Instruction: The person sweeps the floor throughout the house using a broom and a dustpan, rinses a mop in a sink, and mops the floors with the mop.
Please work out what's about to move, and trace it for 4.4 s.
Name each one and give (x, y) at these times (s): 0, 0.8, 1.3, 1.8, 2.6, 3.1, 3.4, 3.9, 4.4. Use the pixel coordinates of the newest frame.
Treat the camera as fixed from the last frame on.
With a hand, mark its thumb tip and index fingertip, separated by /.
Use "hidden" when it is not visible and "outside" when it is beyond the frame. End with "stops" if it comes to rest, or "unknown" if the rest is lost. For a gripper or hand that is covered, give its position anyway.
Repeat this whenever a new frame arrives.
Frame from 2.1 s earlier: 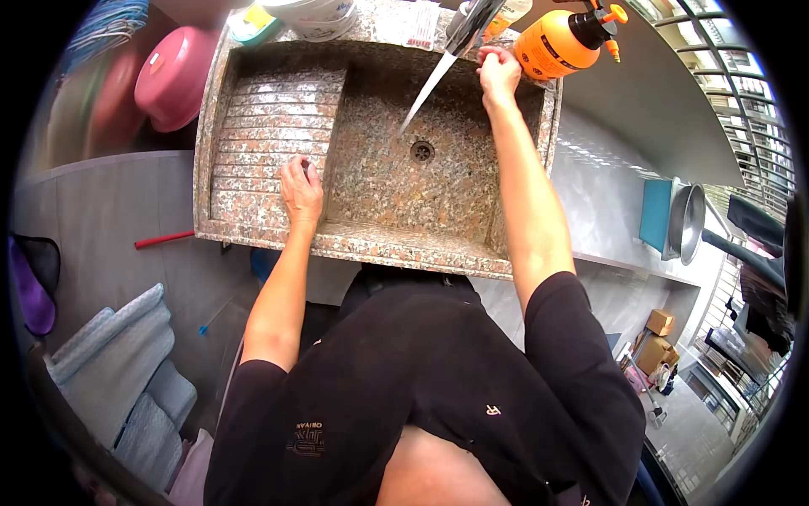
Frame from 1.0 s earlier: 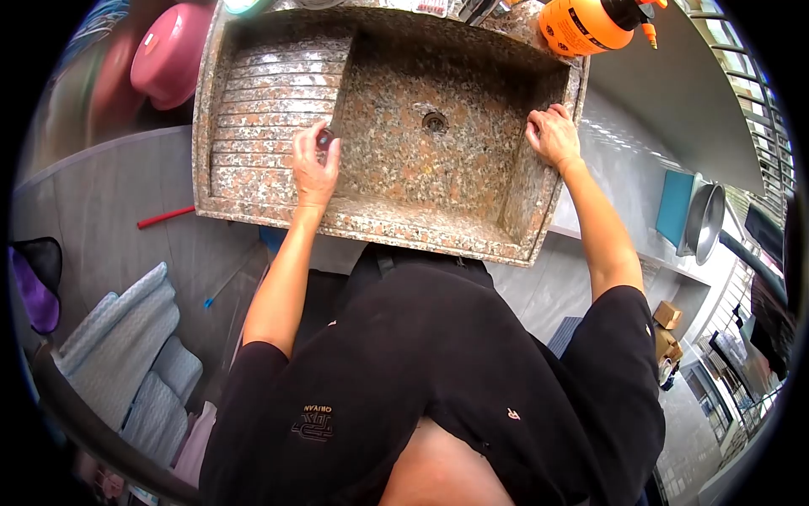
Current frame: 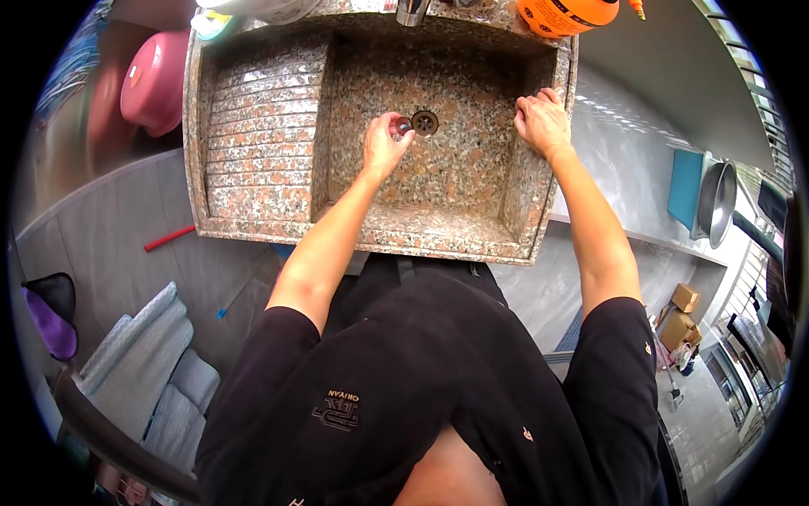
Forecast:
small round sink drain plug: (401, 126) (412, 122) (413, 124) (416, 122) (427, 123) stops
left hand: (412, 133)/(397, 117) (417, 129)/(406, 113) (419, 129)/(410, 113) (422, 129)/(413, 111) (429, 133)/(426, 112) (429, 147)/(429, 121) (429, 149)/(429, 124) (376, 215)/(382, 205) (344, 238)/(351, 230)

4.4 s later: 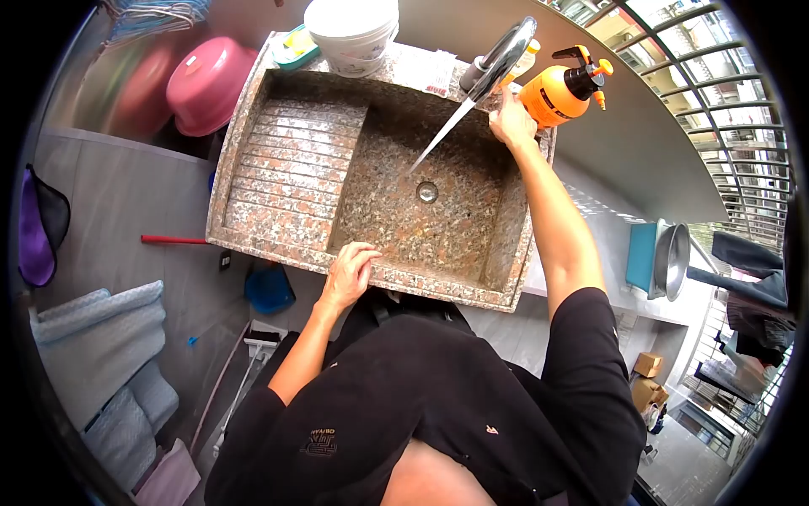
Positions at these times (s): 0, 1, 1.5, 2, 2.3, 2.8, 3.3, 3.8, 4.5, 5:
red broom with black bristles: (180, 240) (180, 240) (196, 278) (246, 301) (257, 294) (257, 330) (296, 313) (269, 306) (313, 307) (331, 373)
blue long-handled dustpan: (268, 290) (268, 290) (257, 296) (267, 315) (299, 323) (324, 328) (323, 334) (319, 329) (324, 327) (326, 332)
left hand: (367, 262)/(376, 255) (227, 366)/(225, 367) (205, 333)/(202, 330) (235, 361)/(240, 361) (268, 388)/(275, 385) (311, 395)/(318, 394) (320, 401)/(326, 399) (309, 388)/(315, 387) (311, 382)/(314, 382) (319, 387)/(322, 386)
right hand: (501, 113)/(508, 86) (199, 302)/(202, 306) (175, 249)/(174, 256) (269, 321)/(272, 309) (279, 320)/(278, 306) (286, 334)/(279, 325) (332, 303)/(320, 296) (299, 306)/(295, 297) (341, 317)/(338, 307) (367, 377)/(366, 369)

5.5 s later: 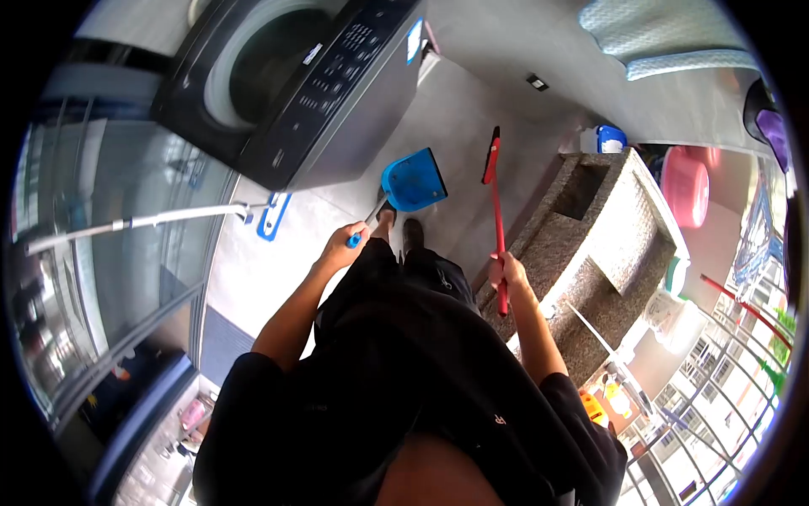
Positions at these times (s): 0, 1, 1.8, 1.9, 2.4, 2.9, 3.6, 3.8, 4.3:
red broom with black bristles: (498, 215) (293, 334) (198, 397) (191, 401) (164, 400) (131, 377) (95, 331) (87, 323) (74, 305)
blue long-handled dustpan: (412, 182) (247, 390) (211, 433) (205, 434) (172, 416) (133, 384) (102, 344) (93, 335) (77, 317)
left hand: (367, 232)/(364, 236) (274, 416)/(281, 415) (226, 444)/(229, 440) (219, 444)/(222, 441) (182, 426)/(185, 424) (143, 400)/(146, 398) (108, 357)/(109, 355) (98, 346)/(100, 345) (82, 328)/(83, 327)
right hand: (501, 253)/(492, 257) (323, 338)/(325, 344) (198, 397)/(203, 396) (191, 400)/(195, 400) (167, 405)/(171, 404) (135, 382)/(137, 382) (97, 338)/(99, 336) (88, 329)/(90, 327) (75, 307)/(76, 306)

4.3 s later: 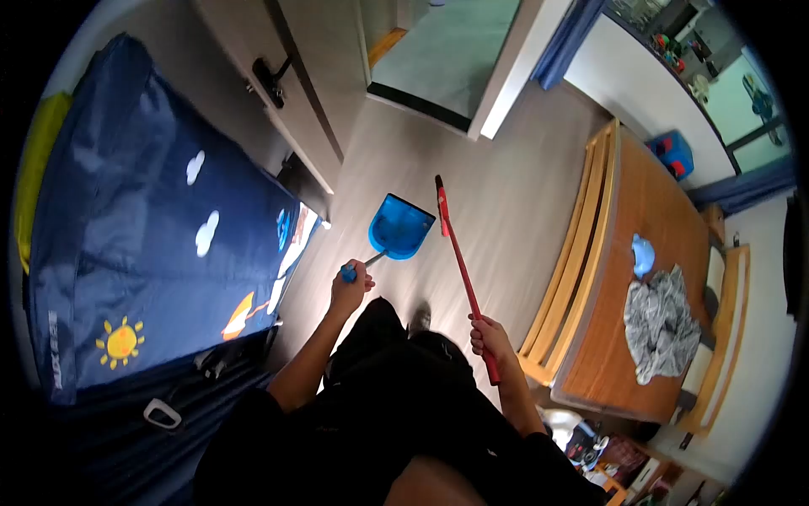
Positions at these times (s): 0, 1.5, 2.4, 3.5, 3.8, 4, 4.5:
red broom with black bristles: (463, 272) outside outside outside stops
blue long-handled dustpan: (399, 228) outside outside outside stops
left hand: (363, 263)/(367, 271) outside outside outside outside outside outside
right hand: (473, 323)/(469, 319) outside outside outside outside outside outside

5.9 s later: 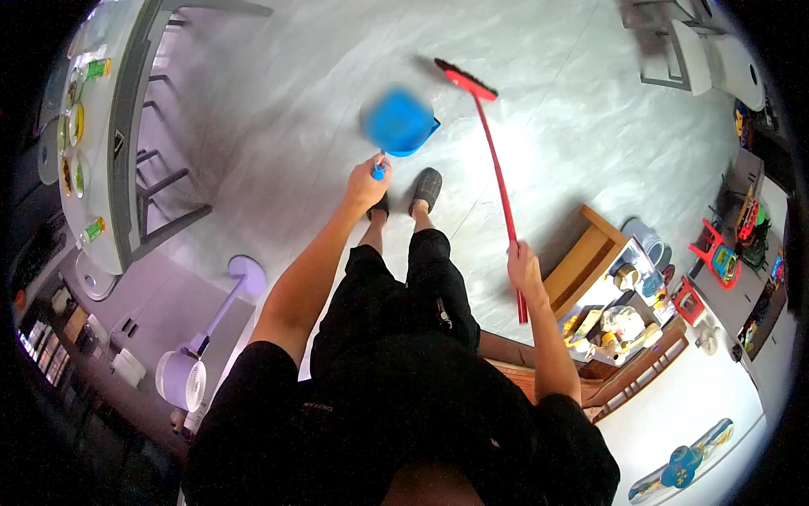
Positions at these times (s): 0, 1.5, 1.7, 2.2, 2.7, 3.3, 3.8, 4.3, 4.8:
red broom with black bristles: (501, 183) (448, 211) (455, 231) (477, 184) (420, 236) (443, 264) (424, 258) (386, 330) (416, 369)
blue long-handled dustpan: (401, 124) (373, 149) (370, 148) (362, 161) (341, 181) (326, 207) (331, 225) (314, 233) (283, 279)
left hand: (387, 165)/(385, 165) (373, 183)/(370, 180) (364, 182)/(360, 178) (350, 203)/(346, 201) (337, 211)/(335, 210) (301, 246)/(303, 246) (317, 253)/(316, 251) (296, 260)/(298, 260) (222, 312)/(233, 312)
right hand: (513, 243)/(514, 250) (463, 261)/(470, 256) (476, 291)/(483, 293) (487, 233)/(490, 240) (432, 283)/(438, 284) (444, 310)/(439, 316) (418, 301)/(425, 300) (400, 387)/(400, 390) (411, 407)/(402, 408)

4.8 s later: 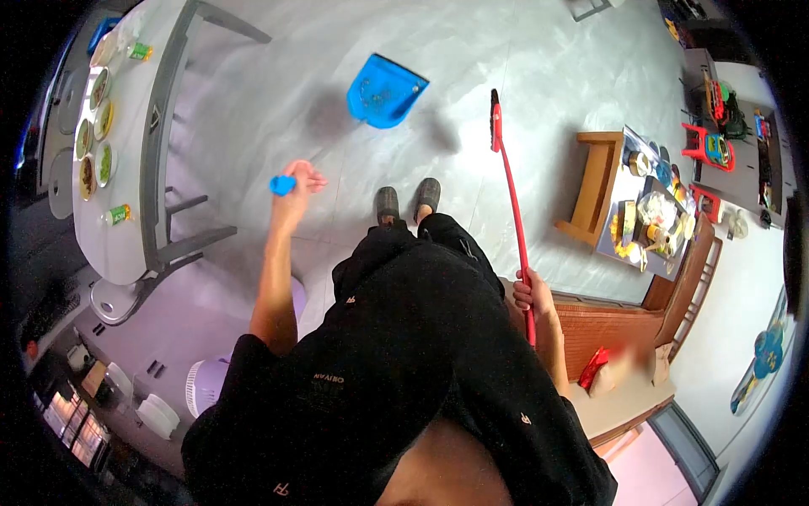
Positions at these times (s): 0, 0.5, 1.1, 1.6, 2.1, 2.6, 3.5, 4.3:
red broom with black bristles: (516, 213) (507, 251) (497, 310) (447, 369) (382, 398) (352, 446) (337, 493) outside
blue long-handled dustpan: (384, 92) (441, 54) (517, 211) (520, 330) (428, 399) (383, 450) (360, 496) outside
left hand: (304, 163)/(314, 172) (312, 154)/(322, 166) (464, 198)/(458, 205) (501, 312)/(490, 305) (434, 383)/(427, 376) (397, 443)/(395, 438) (371, 495)/(370, 492) outside/(376, 504)
right hand: (527, 268)/(519, 276) (507, 284)/(509, 292) (484, 331)/(482, 338) (427, 382)/(421, 383) (363, 400)/(362, 396) (342, 443)/(344, 440) (333, 492)/(335, 489) outside

